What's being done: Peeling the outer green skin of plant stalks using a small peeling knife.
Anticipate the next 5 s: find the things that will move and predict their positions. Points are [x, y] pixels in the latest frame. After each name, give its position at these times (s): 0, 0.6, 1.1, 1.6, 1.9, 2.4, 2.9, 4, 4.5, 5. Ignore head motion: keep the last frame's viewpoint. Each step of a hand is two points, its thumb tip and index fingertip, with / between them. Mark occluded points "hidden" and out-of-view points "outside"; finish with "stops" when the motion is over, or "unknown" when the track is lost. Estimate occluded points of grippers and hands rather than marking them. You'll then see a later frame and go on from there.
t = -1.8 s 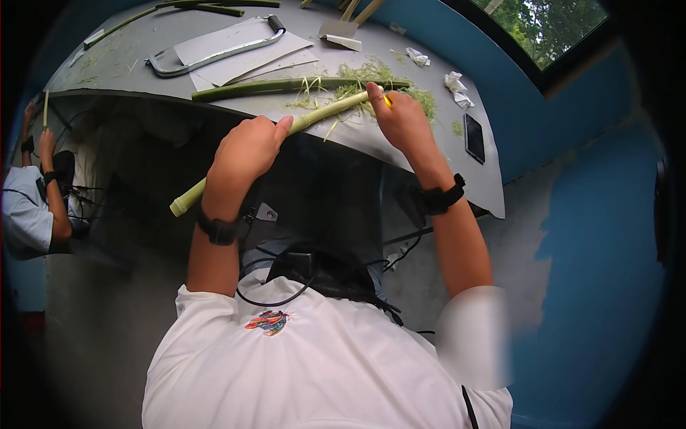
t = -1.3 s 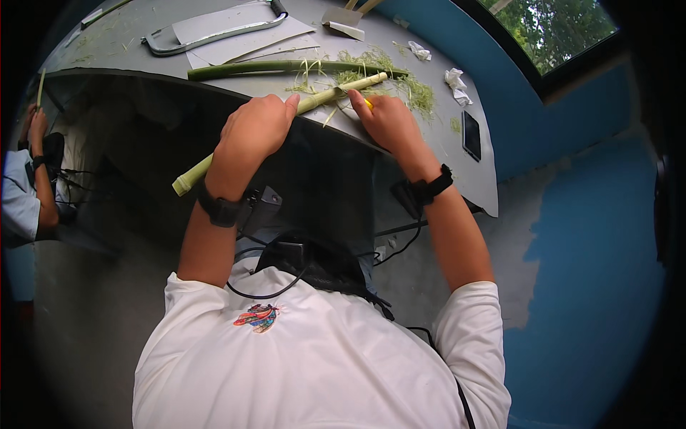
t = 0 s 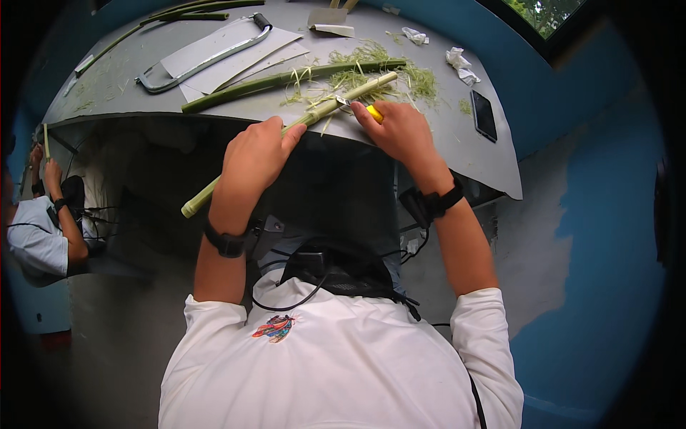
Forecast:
pale peeled bamboo stalk: [299, 124] [295, 128] [279, 138] [295, 124] [298, 121] [274, 129] [295, 123] [283, 131] [287, 134] [273, 132]
yellow and black utility knife: [373, 113] [373, 107] [373, 107] [372, 109] [371, 108] [373, 102] [368, 108] [401, 90] [387, 106] [415, 93]
left hand: [302, 127]/[274, 143] [300, 134]/[272, 148] [281, 143]/[252, 162] [297, 128]/[272, 145] [300, 121]/[276, 141] [270, 129]/[246, 162] [290, 119]/[264, 153] [276, 131]/[248, 164] [286, 137]/[254, 160] [268, 135]/[241, 162]
right hand: [354, 109]/[381, 126] [355, 102]/[381, 122] [357, 99]/[382, 120] [353, 104]/[380, 125] [352, 105]/[377, 124] [355, 97]/[380, 116] [350, 105]/[377, 121] [380, 79]/[401, 107] [371, 100]/[394, 119] [397, 74]/[411, 107]

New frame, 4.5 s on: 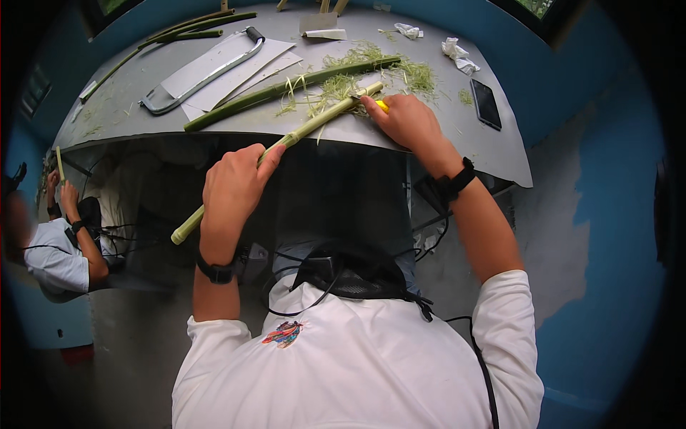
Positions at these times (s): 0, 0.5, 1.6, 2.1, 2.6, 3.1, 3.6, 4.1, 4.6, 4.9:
pale peeled bamboo stalk: [283, 145] [269, 144] [273, 133] [282, 140] stops
yellow and black utility knife: [382, 106] [408, 89] [409, 63] [371, 104] [399, 91] [393, 90] [393, 91] [372, 99] [389, 91] [386, 92]
left hand: [282, 149]/[254, 173] [264, 148]/[243, 176] [266, 134]/[249, 171] [275, 140]/[257, 171] [277, 139]/[255, 172] [274, 136]/[253, 173] [272, 136]/[253, 173] [278, 142]/[255, 173] [276, 138]/[257, 175] [273, 135]/[254, 178]
right hand: [364, 102]/[391, 118] [387, 73]/[406, 105] [391, 70]/[395, 72] [354, 99]/[378, 113] [381, 85]/[404, 100] [378, 85]/[402, 102] [371, 85]/[397, 103] [350, 95]/[378, 110] [368, 83]/[393, 101] [367, 87]/[392, 104]

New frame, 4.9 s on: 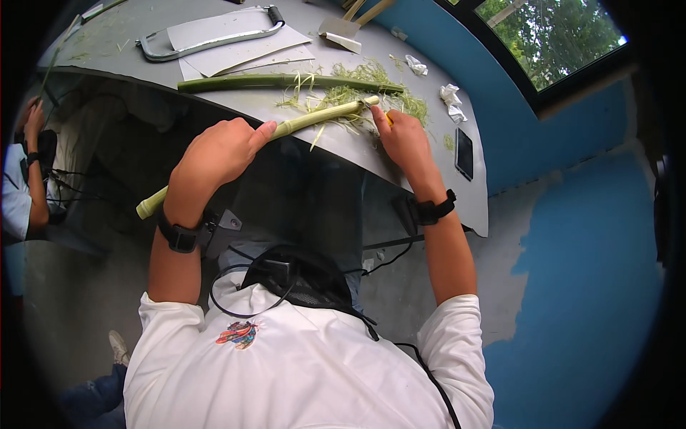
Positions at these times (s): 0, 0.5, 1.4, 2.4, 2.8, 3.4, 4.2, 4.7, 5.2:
pale peeled bamboo stalk: [277, 132] [276, 131] [276, 131] [266, 141] [247, 145] [233, 139] [246, 135] [254, 142] [255, 139]
yellow and black utility knife: [387, 118] [378, 123] [384, 116] [380, 130] [379, 128] [389, 127] [418, 118] stops
left hand: [271, 125]/[235, 164] [272, 124]/[234, 163] [271, 125]/[236, 161] [259, 136]/[222, 174] [238, 140]/[204, 179] [218, 133]/[186, 178] [235, 132]/[200, 177] [237, 135]/[203, 182] [240, 133]/[210, 179]
right hand: [373, 108]/[387, 130] [364, 113]/[379, 134] [370, 105]/[383, 127] [364, 121]/[379, 139] [367, 120]/[382, 139] [376, 120]/[392, 138] [396, 117]/[399, 124] [398, 115]/[391, 107] [397, 116]/[395, 119]

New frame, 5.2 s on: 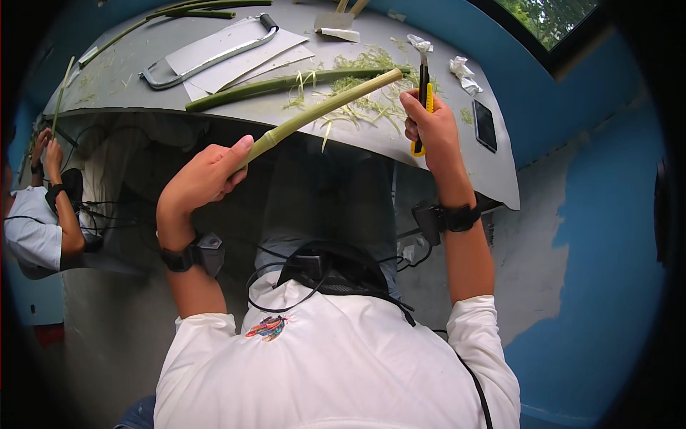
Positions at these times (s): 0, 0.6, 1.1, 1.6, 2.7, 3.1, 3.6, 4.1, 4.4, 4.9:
pale peeled bamboo stalk: [265, 143] [265, 145] [272, 147] [271, 147] [274, 141] [274, 145] [273, 146] [277, 147] [270, 147] [287, 134]
yellow and black utility knife: [426, 99] [413, 97] [409, 102] [414, 104] [436, 88] [416, 93] [436, 91] [402, 107] [424, 102] [439, 112]
left hand: [249, 139]/[230, 186] [251, 143]/[232, 186] [259, 143]/[238, 189] [254, 143]/[236, 189] [261, 144]/[233, 175] [264, 147]/[235, 174] [262, 148]/[235, 177] [267, 147]/[237, 178] [261, 147]/[236, 184] [272, 152]/[256, 162]
right hand: [400, 96]/[400, 99] [391, 95]/[391, 103] [386, 93]/[390, 99] [396, 98]/[388, 96] [416, 93]/[420, 86] [398, 104]/[399, 97] [420, 96]/[427, 85] [388, 112]/[393, 102] [406, 101]/[419, 101] [425, 98]/[433, 121]

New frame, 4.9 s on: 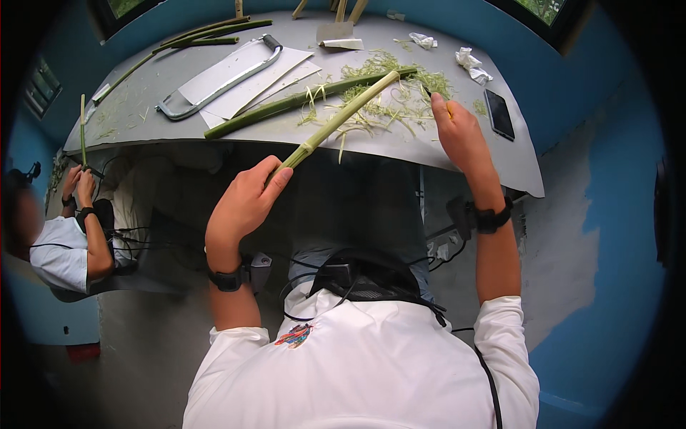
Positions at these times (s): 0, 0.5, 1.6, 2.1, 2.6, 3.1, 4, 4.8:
pale peeled bamboo stalk: [302, 152] [317, 158] [310, 155] [313, 150] [312, 150] [296, 156] [313, 152] [307, 152]
yellow and black utility knife: [446, 110] [384, 133] [389, 119] [389, 125] [386, 122] [395, 116] [381, 123] [402, 111]
left hand: [290, 171]/[277, 182] [301, 169]/[288, 189] [296, 162]/[282, 189] [298, 157]/[287, 183] [297, 157]/[285, 185] [277, 164]/[269, 195] [298, 155]/[287, 186] [293, 155]/[286, 188]
right hand: [429, 99]/[443, 120] [366, 133]/[392, 143] [375, 119]/[402, 133] [373, 125]/[399, 139] [370, 123]/[398, 135] [380, 115]/[405, 127] [364, 125]/[393, 135] [390, 106]/[409, 121]

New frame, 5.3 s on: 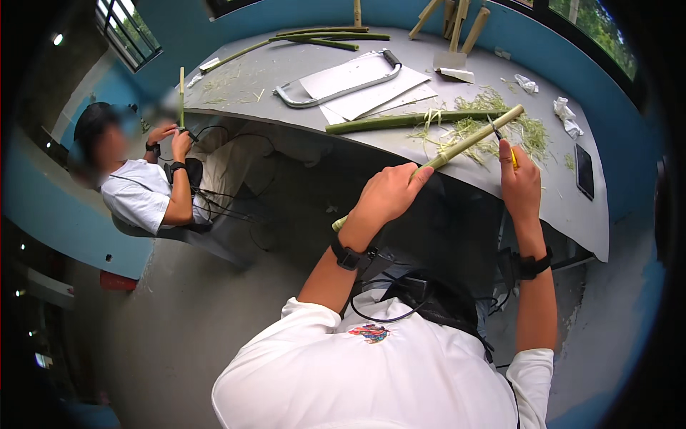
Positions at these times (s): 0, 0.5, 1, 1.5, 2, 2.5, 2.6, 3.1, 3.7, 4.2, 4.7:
pale peeled bamboo stalk: [436, 163] [439, 164] [439, 161] [434, 164] [421, 171] [426, 166] [427, 165] [427, 167] [402, 181] [405, 167] [417, 164]
yellow and black utility knife: [512, 158] [516, 153] [484, 152] [482, 152] [486, 150] [482, 155] [482, 156] [482, 154] stops
left hand: [431, 170]/[407, 188] [432, 171]/[415, 186] [433, 164]/[420, 188] [426, 164]/[413, 191] [415, 176]/[401, 202] [421, 163]/[406, 193] [421, 164]/[405, 193] [421, 165]/[407, 196] [392, 181]/[375, 212] [394, 164]/[388, 191] [406, 161]/[395, 187]
right hand: [504, 143]/[509, 167] [504, 146]/[514, 162] [467, 152]/[489, 166] [468, 149]/[490, 164] [474, 145]/[492, 162] [466, 153]/[486, 167] [466, 152]/[487, 166] [468, 150]/[488, 164] stops

